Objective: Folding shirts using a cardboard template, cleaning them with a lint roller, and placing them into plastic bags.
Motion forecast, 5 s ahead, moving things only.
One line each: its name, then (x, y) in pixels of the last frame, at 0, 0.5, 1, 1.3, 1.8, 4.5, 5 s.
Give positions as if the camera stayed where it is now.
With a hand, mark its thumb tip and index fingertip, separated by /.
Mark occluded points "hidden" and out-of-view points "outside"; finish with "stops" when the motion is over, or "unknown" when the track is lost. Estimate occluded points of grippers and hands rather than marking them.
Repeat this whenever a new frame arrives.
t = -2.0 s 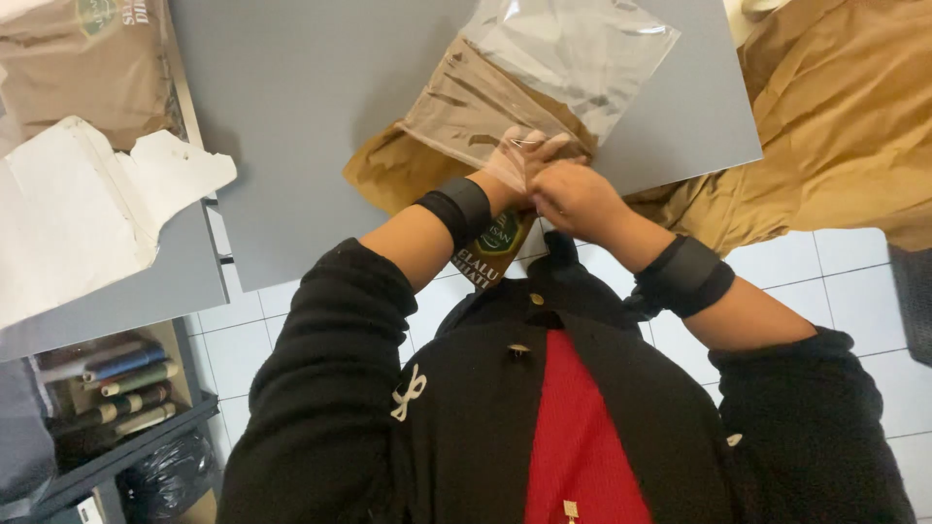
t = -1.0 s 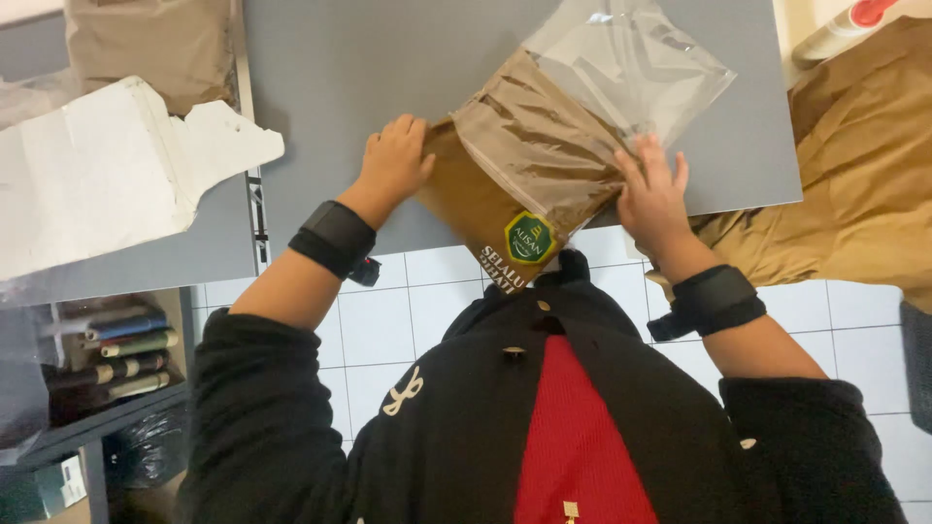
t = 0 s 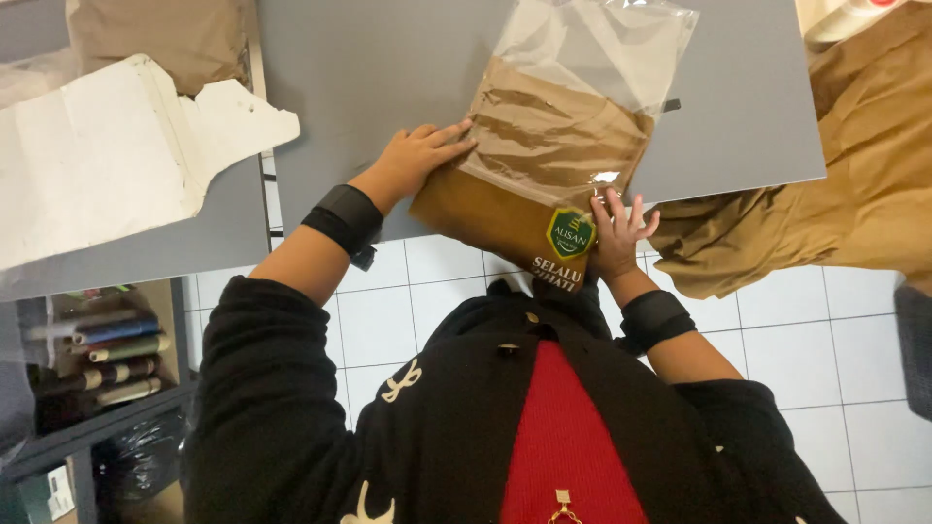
folded brown shirt with green logo: (536, 167) (595, 92) (615, 16) outside outside (520, 80) (517, 83)
clear plastic bag: (582, 90) (575, 159) (586, 93) (594, 43) (570, 68) (521, 44) (521, 66)
left hand: (425, 165)/(474, 138) (473, 89)/(483, 88) (522, 63)/outside (514, 29)/outside (396, 5)/outside unknown
right hand: (588, 228)/(598, 206) (688, 94)/(693, 70) (725, 11)/outside (694, 39)/outside (709, 29)/outside (598, 100)/(599, 20) (559, 28)/(577, 22)

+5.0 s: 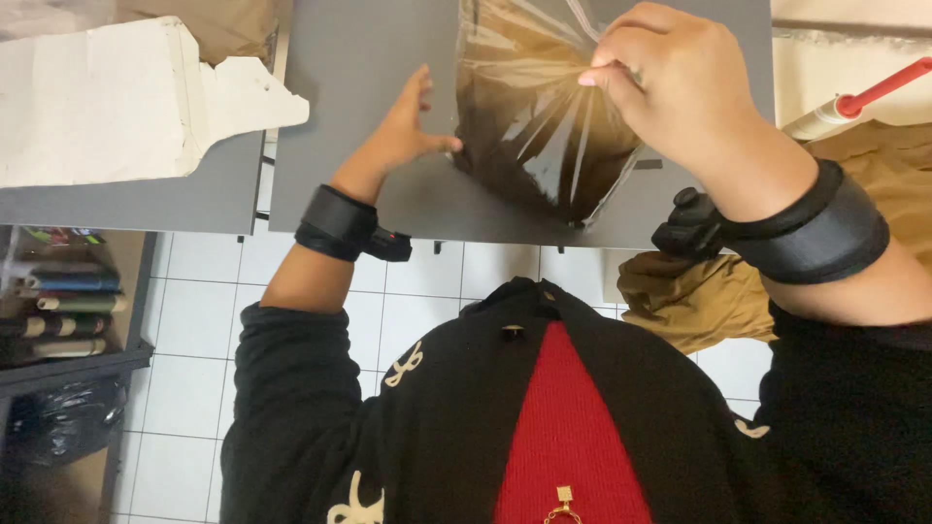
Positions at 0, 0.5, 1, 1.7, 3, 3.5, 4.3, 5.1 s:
folded brown shirt with green logo: (542, 116) (575, 142) (588, 171) (582, 172) (571, 164) (574, 142) stops
clear plastic bag: (546, 102) (597, 131) (605, 173) (600, 176) (583, 170) (585, 145) stops
left hand: (457, 147)/(423, 66) (458, 123)/(445, 106) (467, 113)/(464, 91) (521, 104)/(509, 90) (510, 85)/(501, 72) (513, 75)/(503, 71) (483, 196)/(493, 195) (489, 208)/(477, 176)
right hand: (593, 74)/(611, 72) (718, 117)/(729, 125) (748, 176)/(743, 165) (658, 106)/(659, 117) (667, 106)/(657, 125) (657, 109)/(655, 119) (699, 195)/(683, 187) (662, 222)/(680, 216)

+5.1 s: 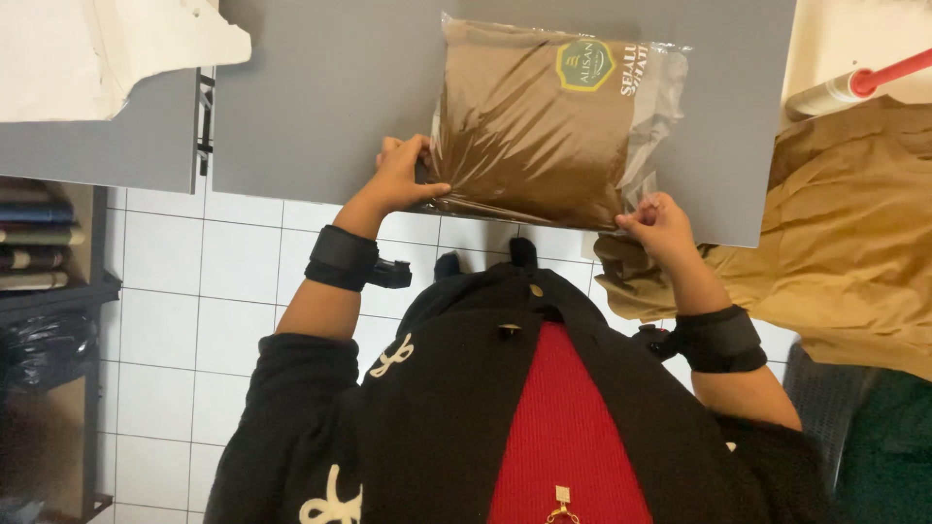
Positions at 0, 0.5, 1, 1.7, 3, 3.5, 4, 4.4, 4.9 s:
folded brown shirt with green logo: (536, 124) (550, 154) (545, 153) (574, 89) (529, 94) (538, 95) (548, 102) (561, 92) (480, 29)
clear plastic bag: (553, 125) (571, 152) (566, 152) (592, 70) (530, 106) (538, 101) (548, 105) (562, 99) (480, 29)
left hand: (443, 191)/(431, 155) (422, 201)/(404, 193) (539, 36)/(535, 32) outside (441, 213)/(447, 203) (448, 165)/(442, 164) (465, 164)/(449, 145) (505, 143)/(491, 127) (332, 112)/(335, 105)
right hand: (623, 215)/(642, 209) (686, 220)/(705, 209) (667, 219)/(639, 239) (714, 113)/(699, 113) (613, 221)/(610, 213) (611, 176)/(620, 198) (622, 184)/(649, 168) (549, 183)/(551, 168) (546, 83)/(544, 35)

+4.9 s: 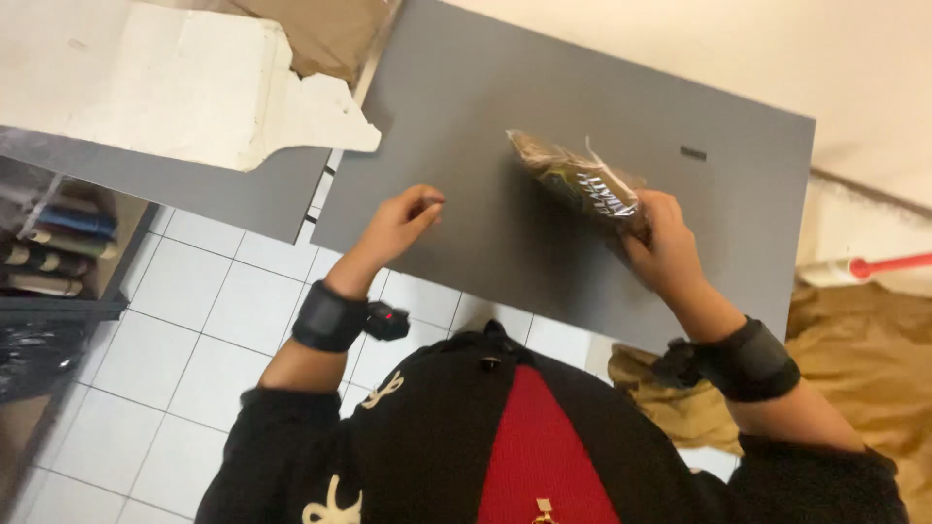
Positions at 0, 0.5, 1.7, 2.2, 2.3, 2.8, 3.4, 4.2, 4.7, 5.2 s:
folded brown shirt with green logo: (580, 182) outside outside outside outside outside outside outside outside outside
clear plastic bag: (580, 182) outside outside outside outside outside outside outside outside outside
left hand: (435, 211)/(439, 205) (215, 130)/(211, 113) (162, 113)/(149, 108) (162, 104)/(148, 101) (145, 58)/(136, 49) (372, 47)/(398, 35) (395, 52)/(403, 40) (414, 69)/(421, 58) (344, 13)/outside outside
right hand: (625, 236)/(633, 202) outside outside outside outside outside outside outside outside outside

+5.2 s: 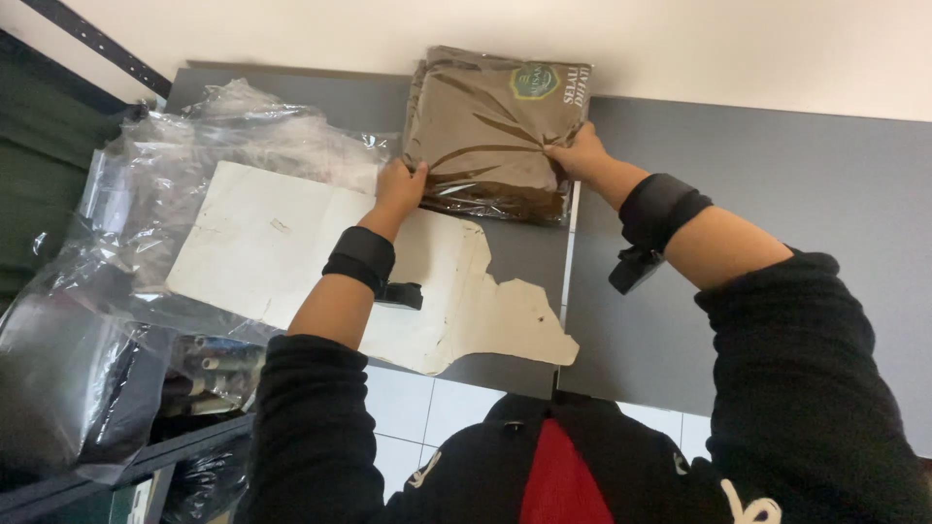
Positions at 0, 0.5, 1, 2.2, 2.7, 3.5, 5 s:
folded brown shirt with green logo: (498, 128) (520, 251) stops
clear plastic bag: (498, 128) (520, 251) stops
left hand: (423, 164)/(401, 166) (426, 237)/(397, 194) (489, 362)/(505, 325) (639, 440)/(650, 403) (696, 452)/(689, 418) (834, 479)/(842, 467) outside
right hand: (543, 145)/(575, 122) (578, 189)/(599, 173) outside outside outside outside outside

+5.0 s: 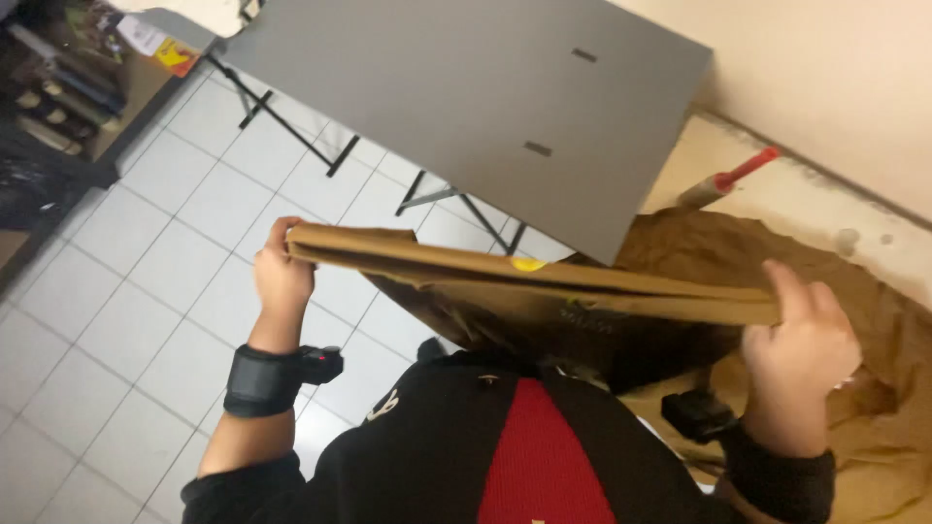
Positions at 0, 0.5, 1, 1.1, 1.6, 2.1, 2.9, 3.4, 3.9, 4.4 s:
brown long-sleeved shirt with yellow print: (546, 306) (476, 176) (510, 96) (512, 90) (492, 163) (515, 185) (559, 194) stops
lint roller with red handle: (724, 180) (724, 180) (724, 180) (724, 180) (724, 180) (724, 180) (724, 180) (724, 180) (896, 355) (556, 322)
left hand: (300, 236)/(307, 226) (205, 118)/(156, 57) outside outside (404, 56)/(416, 6) (337, 169)/(355, 150) (361, 220)/(376, 182) (370, 222)/(381, 183) (360, 242)/(372, 191) (383, 235)/(392, 176)

